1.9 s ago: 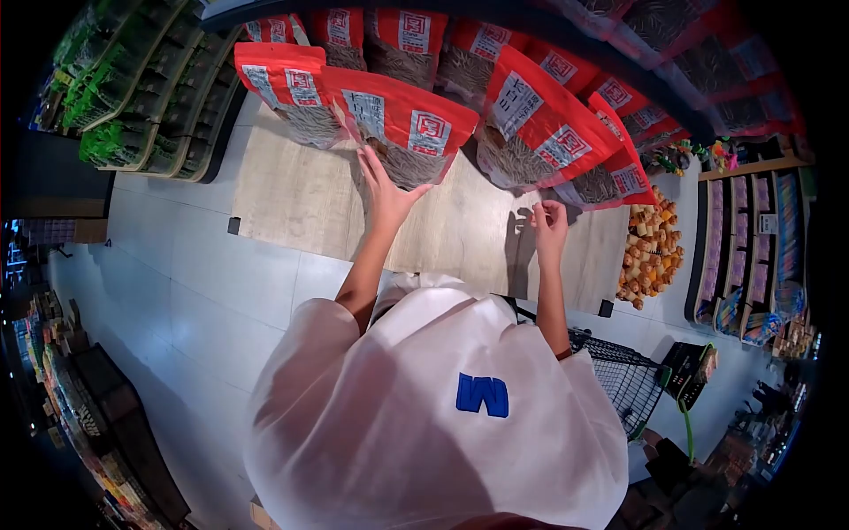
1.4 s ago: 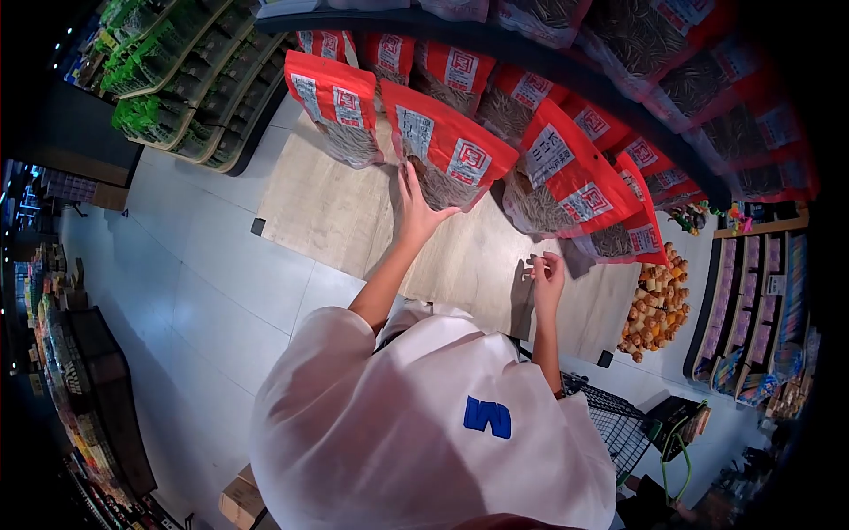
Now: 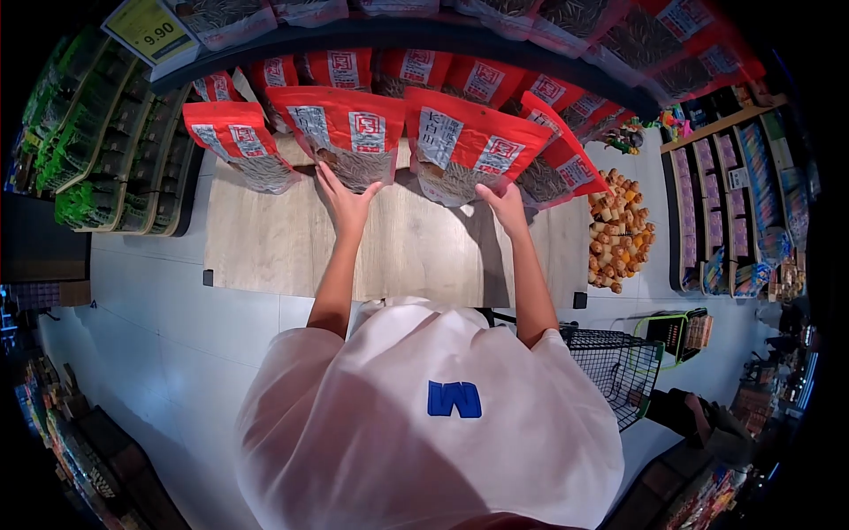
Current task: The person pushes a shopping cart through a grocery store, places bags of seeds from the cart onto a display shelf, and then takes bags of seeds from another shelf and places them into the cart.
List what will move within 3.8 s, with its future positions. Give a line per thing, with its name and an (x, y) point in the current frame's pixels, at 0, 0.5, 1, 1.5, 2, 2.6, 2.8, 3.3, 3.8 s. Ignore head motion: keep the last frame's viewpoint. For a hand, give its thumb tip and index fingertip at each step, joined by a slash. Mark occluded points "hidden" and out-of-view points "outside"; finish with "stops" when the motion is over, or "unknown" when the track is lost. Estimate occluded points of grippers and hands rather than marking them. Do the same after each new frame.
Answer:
red bag of sunflower seeds: (560, 162) (555, 163) (559, 172) (563, 181) (565, 182) (570, 190) (576, 198) (570, 195) (573, 186)
left hand: (380, 184)/(320, 163) (399, 224)/(361, 198) (421, 241)/(411, 209) (419, 242)/(411, 210) unknown
right hand: (480, 186)/(481, 181) (553, 209)/(565, 207) (562, 202)/(566, 197) (575, 210)/(574, 207) (574, 211)/(575, 210) (587, 228)/(592, 237) (596, 227)/(601, 230) (566, 160)/(576, 144) (569, 145)/(572, 134)

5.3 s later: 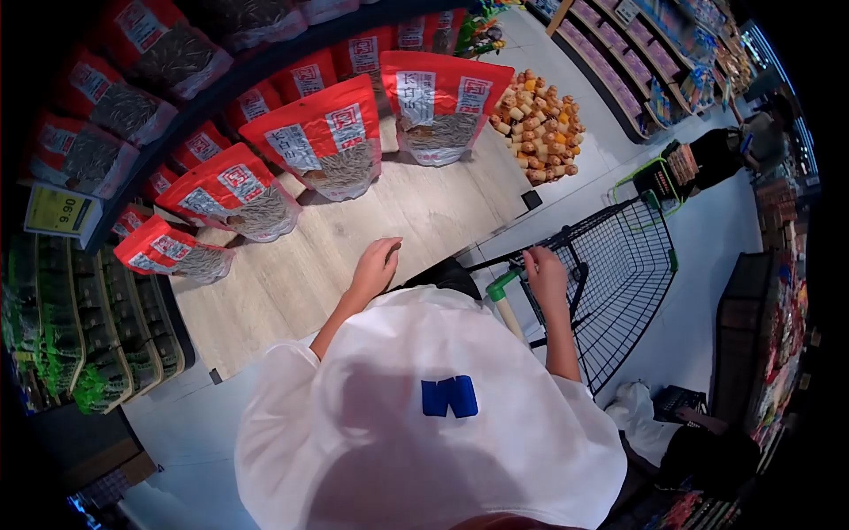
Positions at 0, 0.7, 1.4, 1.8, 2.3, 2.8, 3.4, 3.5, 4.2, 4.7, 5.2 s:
black shopping cart with green trim: (606, 278) (613, 304) (635, 344) (626, 350) (606, 395) (547, 470) outside outside hidden outside outside
left hand: (397, 254)/(400, 241) (488, 298)/(489, 282) (523, 348)/(512, 332) (523, 372)/(513, 357) (506, 416)/(499, 399) (463, 488)/(455, 478) outside outside outside outside outside
right hand: (526, 254)/(529, 255) (500, 322)/(510, 313) (554, 383)/(542, 391) (553, 403)/(554, 400) (550, 428)/(562, 410) (518, 468)/(522, 460) outside outside unknown

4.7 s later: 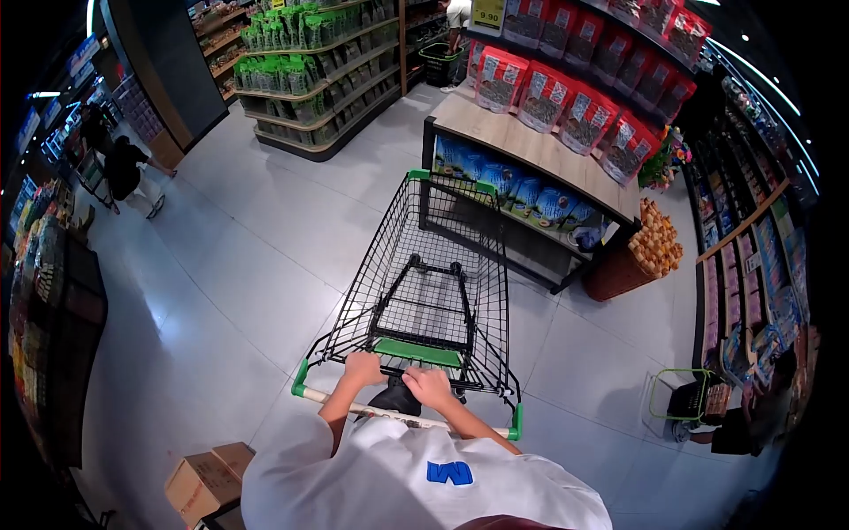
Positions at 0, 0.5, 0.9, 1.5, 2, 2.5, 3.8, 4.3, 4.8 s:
black shopping cart with green trim: (427, 284) (393, 220) (352, 189) (315, 144) (280, 122) (245, 102) (198, 96) stops
left hand: (385, 379)/(373, 371) (391, 302)/(381, 300) (365, 263)/(353, 263) (327, 195)/(312, 204) (293, 159)/(283, 169) (254, 127)/(248, 131) (199, 110)/(194, 111) stops
right hand: (404, 378)/(408, 377) (412, 286)/(414, 290) (376, 242)/(379, 246) (326, 180)/(332, 184) (292, 145)/(296, 150) (262, 110)/(264, 108) (231, 67)/(232, 67) (235, 65)/(236, 66) (240, 61)/(239, 62)

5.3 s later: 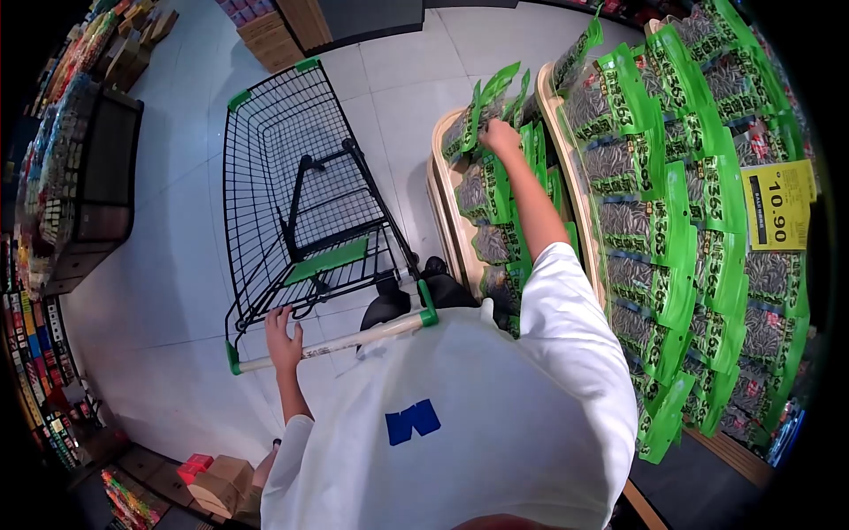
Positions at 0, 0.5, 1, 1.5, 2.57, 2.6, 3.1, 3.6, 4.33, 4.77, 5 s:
black shopping cart with green trim: (304, 195) (302, 202) (297, 208) (292, 213) (285, 222) (286, 222) (284, 226) (286, 225) (291, 223) (290, 234) (297, 232)
green bag of sunflower seeds: (484, 188) (483, 194) (475, 195) (478, 201) stops
green bag of sunflower seeds: (517, 101) (517, 101) (517, 101) (517, 101) (517, 101) (517, 101) (515, 121) (515, 124) (506, 129) stops
left hand: (297, 327)/(290, 309) (298, 331)/(290, 314) (295, 334)/(288, 317) (294, 337)/(287, 320) (293, 344)/(285, 328) (293, 344)/(285, 328) (293, 347)/(285, 331) (293, 347)/(285, 331) (298, 344)/(288, 327) (314, 327)/(302, 318) (317, 328)/(308, 318)
right hand: (484, 137)/(491, 132) (486, 147)/(480, 136) (478, 147)/(480, 132) (492, 172)/(489, 140) (477, 170)/(483, 148) (478, 168)/(485, 150) (486, 162)/(500, 166) (488, 165)/(499, 171) (515, 197)/(519, 186) (540, 272)/(541, 266) (541, 329)/(543, 323)

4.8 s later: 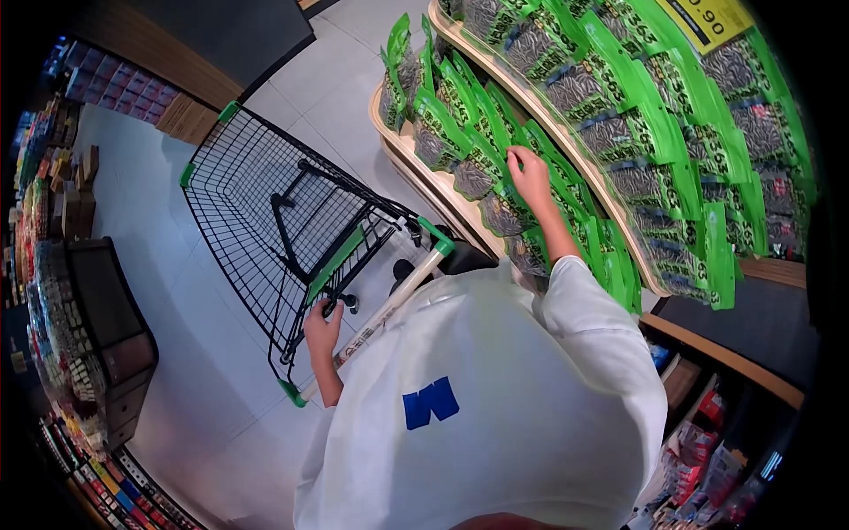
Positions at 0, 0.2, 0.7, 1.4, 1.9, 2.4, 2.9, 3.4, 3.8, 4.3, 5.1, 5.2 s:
black shopping cart with green trim: (283, 232) (288, 229) (318, 257) (392, 311) (415, 334) (423, 337) (418, 335) (412, 333) (409, 331) (414, 336) (409, 331) (409, 330)
green bag of sunflower seeds: hidden hidden hidden (623, 264) (623, 264) (623, 264) (621, 270) (623, 271) (619, 264) (623, 273) (627, 283) (627, 282)
left hand: (339, 303)/(326, 302) (343, 304)/(333, 301) (346, 316)/(342, 313) (402, 364)/(402, 362) (435, 386)/(436, 382) (440, 391)/(441, 385) (433, 386)/(432, 381) (427, 381)/(427, 378) (425, 380)/(423, 376) (428, 381)/(427, 378) (424, 379)/(422, 373) (423, 379)/(421, 373)
right hand: (511, 155)/(509, 150) (540, 205)/(539, 200) (600, 264)/(599, 258) (590, 325)/(596, 315) (585, 317)/(583, 308) (605, 325)/(607, 318) (619, 330)/(630, 322) (624, 329)/(623, 324) (622, 319)/(620, 315) (634, 314)/(633, 307) (643, 310)/(644, 304) (643, 308)/(643, 302)

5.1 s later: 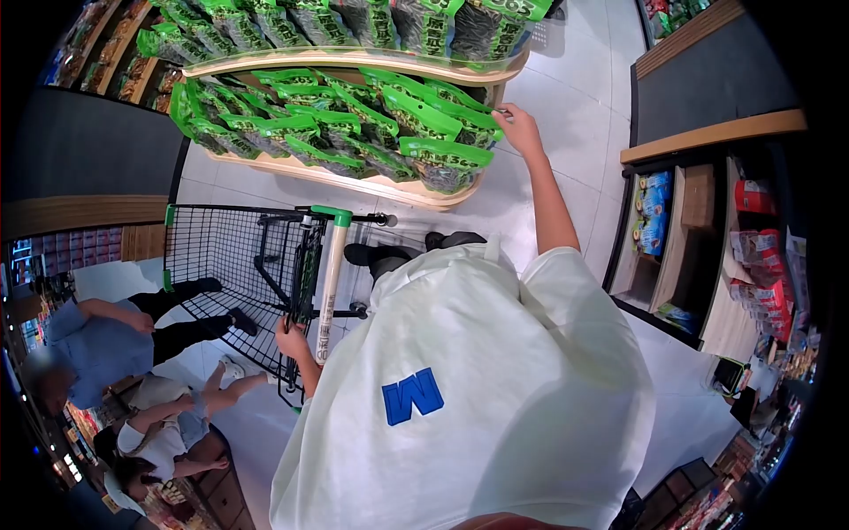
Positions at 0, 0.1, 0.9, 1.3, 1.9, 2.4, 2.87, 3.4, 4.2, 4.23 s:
right hand: (496, 112)/(499, 108) (497, 112)/(498, 108) (497, 89)/(504, 87) (502, 117)/(502, 111) (500, 106)/(499, 103) (464, 139)/(464, 137) (460, 119)/(460, 120) (465, 145)/(472, 141) (492, 138)/(487, 135) (493, 138)/(487, 134)

